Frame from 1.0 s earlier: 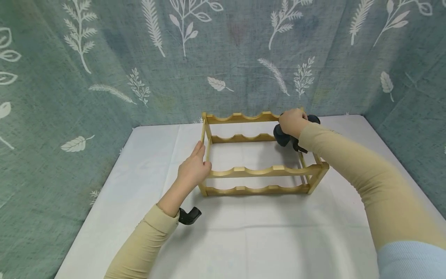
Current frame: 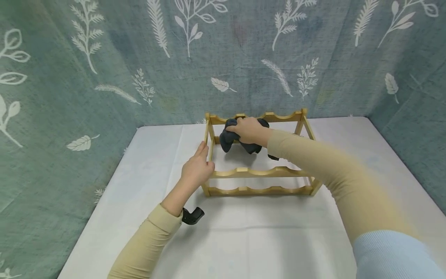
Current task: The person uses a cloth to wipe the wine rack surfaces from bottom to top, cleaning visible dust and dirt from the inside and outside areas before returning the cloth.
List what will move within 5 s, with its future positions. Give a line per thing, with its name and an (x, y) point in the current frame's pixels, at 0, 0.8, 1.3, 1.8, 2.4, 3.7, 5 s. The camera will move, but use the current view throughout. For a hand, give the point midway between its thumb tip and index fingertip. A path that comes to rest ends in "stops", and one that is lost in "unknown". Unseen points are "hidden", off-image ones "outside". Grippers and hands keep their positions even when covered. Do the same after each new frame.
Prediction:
dark gray cloth: (240, 137) (280, 129) (300, 129) (331, 110) (340, 156) (328, 160) (326, 175)
left hand: (200, 154) (201, 153) (200, 153) (201, 152) (212, 154) (236, 166) (226, 143)
right hand: (225, 133) (262, 122) (287, 117) (322, 95) (329, 144) (311, 157) (306, 168)

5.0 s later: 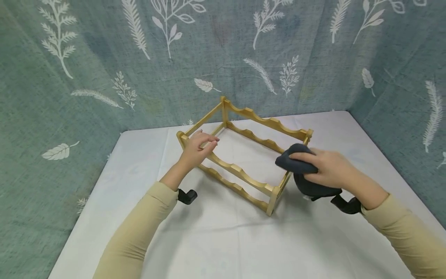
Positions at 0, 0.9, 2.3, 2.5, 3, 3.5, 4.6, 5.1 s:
dark gray cloth: (308, 170) (318, 148) (305, 180) (305, 180) (249, 196) (235, 216) (288, 212) (237, 219)
left hand: (210, 144) (266, 191) (208, 171) stops
right hand: (289, 164) (300, 136) (289, 167) (290, 170) (239, 192) (220, 208) (273, 198) (222, 209)

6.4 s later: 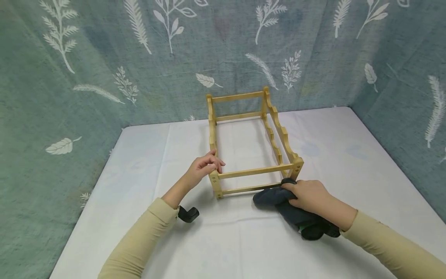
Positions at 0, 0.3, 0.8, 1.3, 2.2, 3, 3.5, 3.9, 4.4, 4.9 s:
dark gray cloth: (293, 208) (304, 183) (302, 184) (300, 197) (305, 184) (302, 200) (298, 193) (263, 194) (230, 195) (289, 182)
right hand: (278, 192) (290, 174) (293, 180) (290, 190) (293, 180) (289, 190) (287, 182) (254, 188) (221, 185) (274, 171)

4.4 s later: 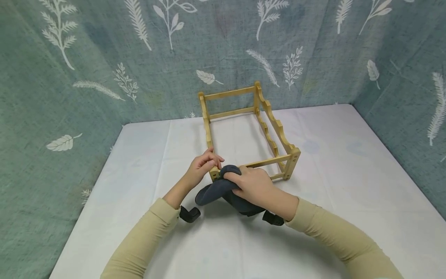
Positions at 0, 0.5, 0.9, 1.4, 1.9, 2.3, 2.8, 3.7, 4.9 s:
dark gray cloth: (230, 192) (290, 180) (280, 183) (225, 198) (252, 189) (296, 182) (229, 195) (225, 198) (306, 172)
right hand: (222, 183) (274, 169) (266, 174) (215, 192) (241, 179) (280, 172) (217, 191) (211, 191) (294, 162)

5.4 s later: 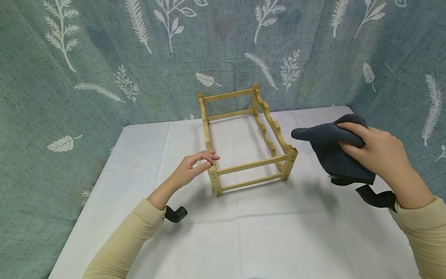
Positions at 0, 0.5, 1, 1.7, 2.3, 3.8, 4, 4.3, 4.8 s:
wooden wine rack: (243, 139) (243, 139) (243, 139) (243, 139) (243, 139) (239, 144) (238, 144) (235, 145) (235, 146)
dark gray cloth: (339, 149) (337, 141) (320, 152) (320, 153) (324, 151) stops
left hand: (204, 163) (176, 152) (152, 156) (162, 154) (187, 152) (185, 156) (179, 149) (173, 146) (196, 150)
right hand: (331, 135) (328, 127) (308, 141) (310, 142) (292, 131) (262, 173) (251, 176) (244, 178) (274, 121)

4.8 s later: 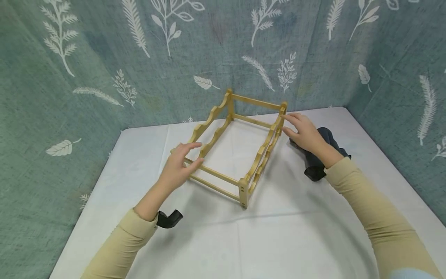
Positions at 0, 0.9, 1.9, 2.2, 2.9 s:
left hand: (195, 152) (240, 184) (224, 182) (203, 181) (175, 160)
right hand: (272, 123) (272, 106) (276, 113) (280, 123) (284, 144)

